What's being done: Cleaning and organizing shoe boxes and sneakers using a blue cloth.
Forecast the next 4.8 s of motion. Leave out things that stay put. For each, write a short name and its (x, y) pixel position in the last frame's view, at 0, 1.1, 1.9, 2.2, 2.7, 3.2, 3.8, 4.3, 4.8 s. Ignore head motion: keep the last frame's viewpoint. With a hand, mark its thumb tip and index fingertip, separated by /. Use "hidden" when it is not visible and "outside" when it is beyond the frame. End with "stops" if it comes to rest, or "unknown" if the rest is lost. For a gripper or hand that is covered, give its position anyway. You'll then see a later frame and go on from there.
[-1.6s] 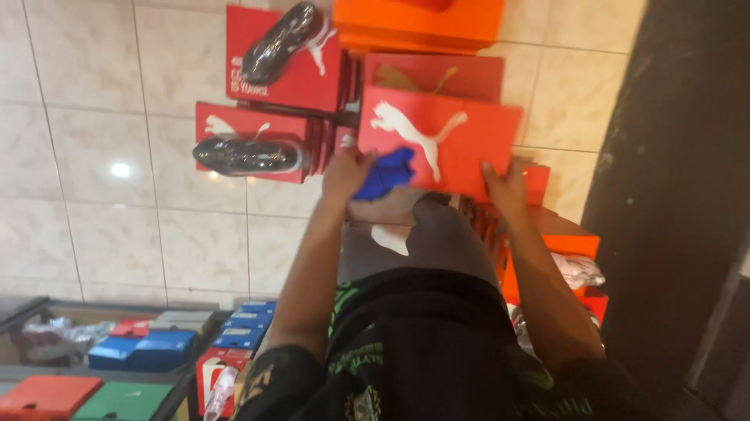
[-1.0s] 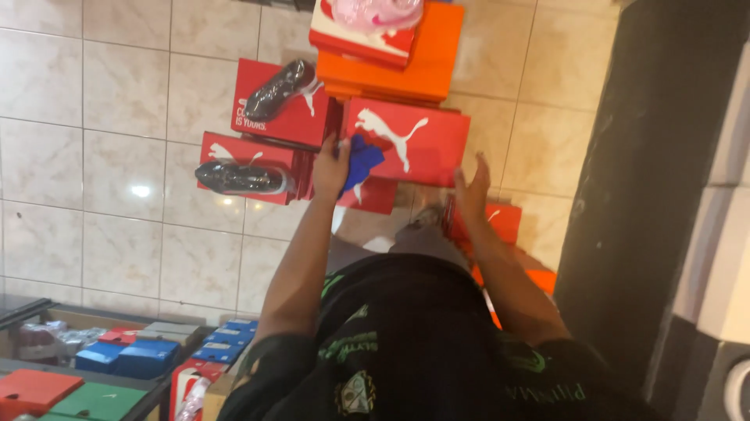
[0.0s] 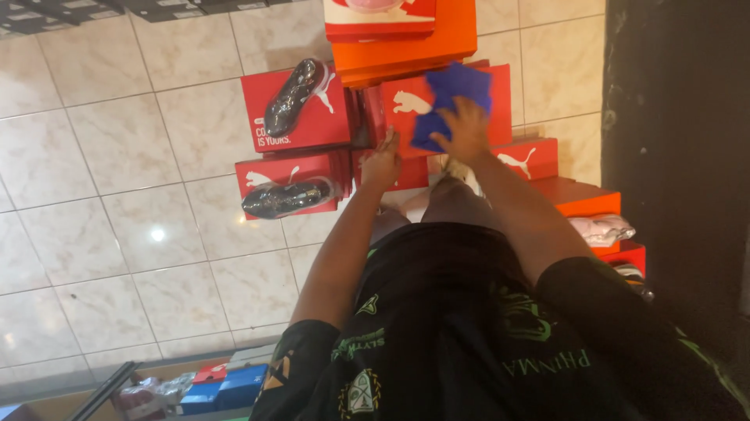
blue cloth: (452, 105) (413, 115) (481, 105) (425, 110) (491, 104) (492, 102) (428, 114) (428, 111) (493, 113)
left hand: (399, 155)/(399, 133) (387, 156)/(388, 148) (393, 147)/(388, 142) (390, 147)/(386, 142) (388, 146)/(384, 142) (389, 147)/(384, 142) (391, 146)/(385, 141) (391, 146)/(386, 142) (392, 144)/(387, 133)
right hand: (431, 131)/(440, 105) (414, 148)/(398, 118) (466, 136)/(459, 102) (414, 138)/(410, 105) (471, 134)/(468, 102) (470, 131)/(469, 99) (417, 156)/(411, 116) (417, 151)/(409, 111) (474, 153)/(473, 115)

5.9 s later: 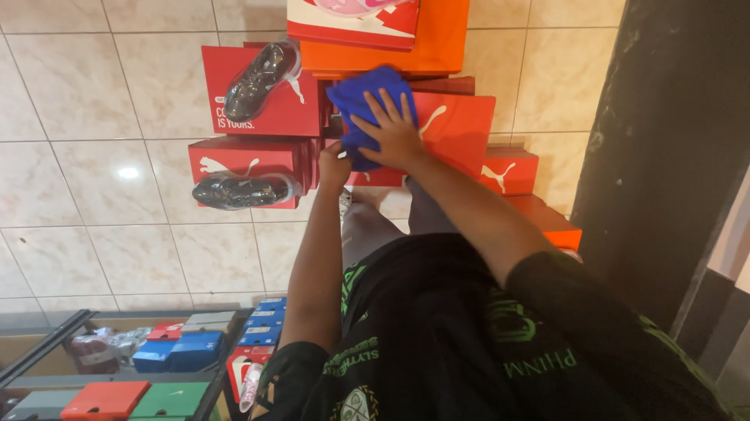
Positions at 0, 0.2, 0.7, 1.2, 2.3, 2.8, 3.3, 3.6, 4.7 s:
red Puma shoe box with white logo: (421, 133) (421, 133) (410, 141) (399, 141) (403, 147) (404, 145) (406, 144) (406, 140) (405, 131)
blue cloth: (371, 115) (440, 127) (411, 105) (413, 106) (354, 115) (416, 120) (445, 118) (476, 115) (466, 106)
left hand: (352, 151)/(353, 141) (353, 151)/(353, 140) (365, 125)/(340, 114) (356, 131)/(331, 126) (358, 142)/(336, 129) (356, 132)/(333, 128) (355, 131)/(333, 126) (358, 125)/(335, 121) (356, 118)/(332, 112)
right hand: (363, 151)/(353, 119) (420, 161)/(419, 129) (392, 134)/(393, 100) (393, 108)/(400, 97) (350, 124)/(346, 107) (405, 120)/(403, 103) (433, 118)/(433, 100) (477, 105)/(479, 94) (459, 102)/(468, 97)

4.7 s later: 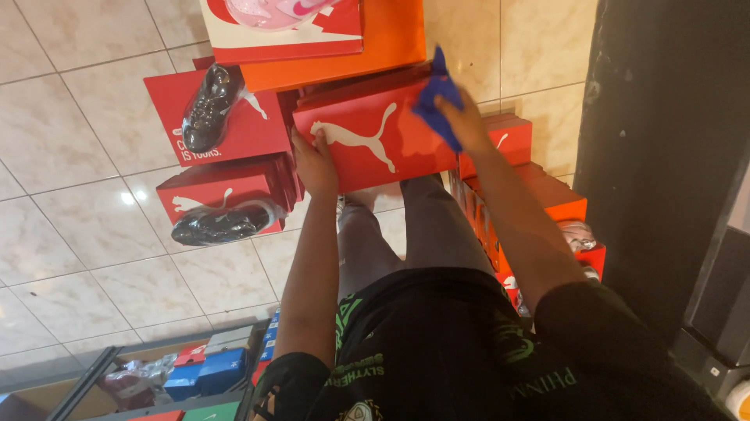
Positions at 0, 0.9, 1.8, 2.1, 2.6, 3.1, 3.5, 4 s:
blue cloth: (437, 102) (387, 140) (299, 115) (303, 143) (309, 164) (300, 137) (293, 132) (303, 174)
left hand: (319, 130)/(294, 125) (311, 129)/(288, 124) (312, 133)/(297, 115) (323, 160)/(308, 141) (325, 175)/(313, 157) (317, 161)/(304, 141) (311, 146)/(302, 127) (314, 182)/(302, 170)
right hand: (428, 100)/(438, 90) (361, 170)/(374, 135) (354, 139)/(367, 87) (354, 141)/(365, 88) (349, 140)/(363, 90) (348, 140)/(361, 91) (350, 139)/(366, 87) (348, 136)/(358, 84)

